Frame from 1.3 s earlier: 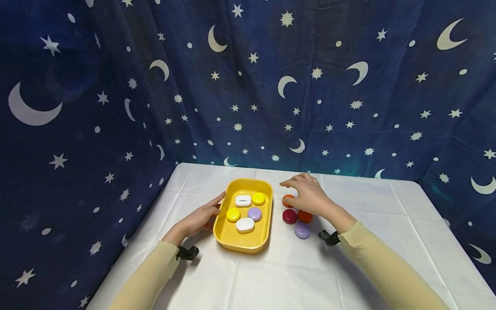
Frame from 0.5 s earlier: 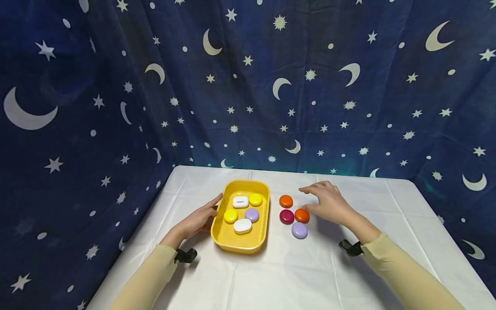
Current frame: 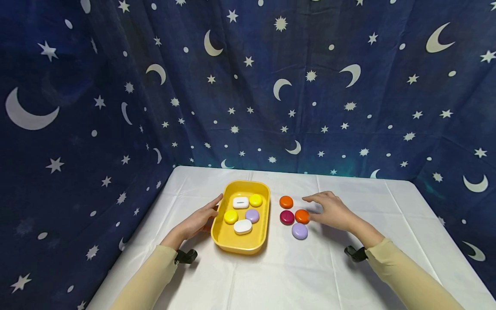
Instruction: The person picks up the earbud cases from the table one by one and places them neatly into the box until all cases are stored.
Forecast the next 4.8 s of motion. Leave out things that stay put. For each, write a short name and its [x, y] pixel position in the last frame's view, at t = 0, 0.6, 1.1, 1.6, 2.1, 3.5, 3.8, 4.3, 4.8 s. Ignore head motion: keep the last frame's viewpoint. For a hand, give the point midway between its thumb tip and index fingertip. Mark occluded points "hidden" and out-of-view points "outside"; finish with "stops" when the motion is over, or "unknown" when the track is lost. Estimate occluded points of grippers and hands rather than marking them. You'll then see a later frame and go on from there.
orange round earbud case: [302, 216] [302, 216] [302, 216] [302, 216] [302, 216] [262, 207] [257, 214] [256, 228] [256, 228]
right hand: [308, 210] [307, 216] [305, 217] [304, 218] [303, 218] [263, 209] [258, 216] [264, 211] [276, 209]

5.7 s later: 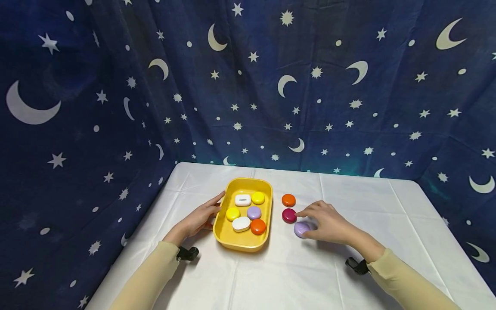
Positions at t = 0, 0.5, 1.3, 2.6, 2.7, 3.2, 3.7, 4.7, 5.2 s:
lavender round earbud case: [301, 229] [301, 229] [302, 229] [302, 229] [302, 230] [301, 219] [285, 208] [251, 223] [249, 237]
right hand: [301, 228] [304, 233] [304, 233] [304, 233] [304, 233] [302, 222] [286, 211] [252, 225] [251, 228]

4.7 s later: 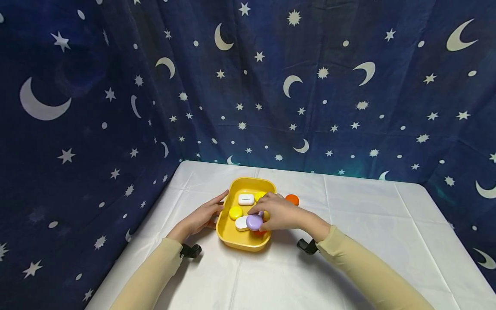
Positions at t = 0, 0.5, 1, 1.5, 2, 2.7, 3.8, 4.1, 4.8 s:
lavender round earbud case: [254, 222] [252, 236] [252, 240] stops
right hand: [255, 224] [254, 228] [258, 222] [264, 215] [283, 204] [298, 205] [296, 196] [294, 199] [294, 201]

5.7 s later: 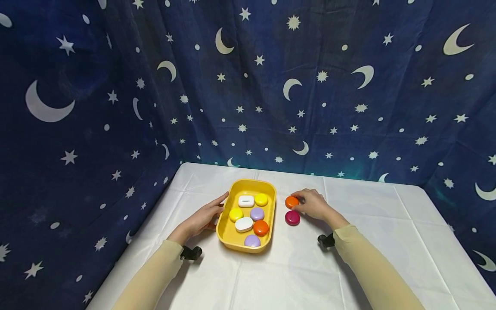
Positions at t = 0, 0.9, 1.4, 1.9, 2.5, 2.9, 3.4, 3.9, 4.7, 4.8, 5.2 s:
orange round earbud case: [292, 202] [282, 189] [258, 202] [238, 222] [233, 237] stops
right hand: [294, 204] [285, 191] [259, 204] [238, 224] [244, 223] [249, 215] [272, 203] [288, 201] [297, 207] [297, 208] [298, 214]

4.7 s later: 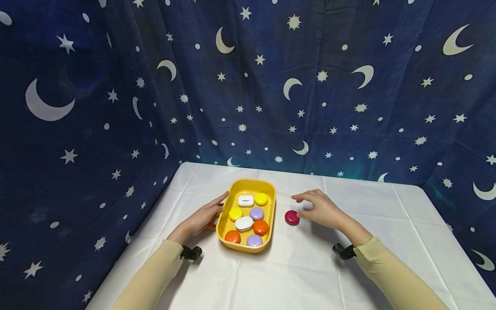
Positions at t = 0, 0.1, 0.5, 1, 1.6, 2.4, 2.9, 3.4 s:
magenta round earbud case: [292, 218] [292, 218] [292, 218] [292, 218] [292, 217] [291, 205] [278, 195] [259, 198]
right hand: [297, 207] [297, 208] [298, 213] [296, 218] [294, 220] [293, 208] [280, 198] [262, 200]

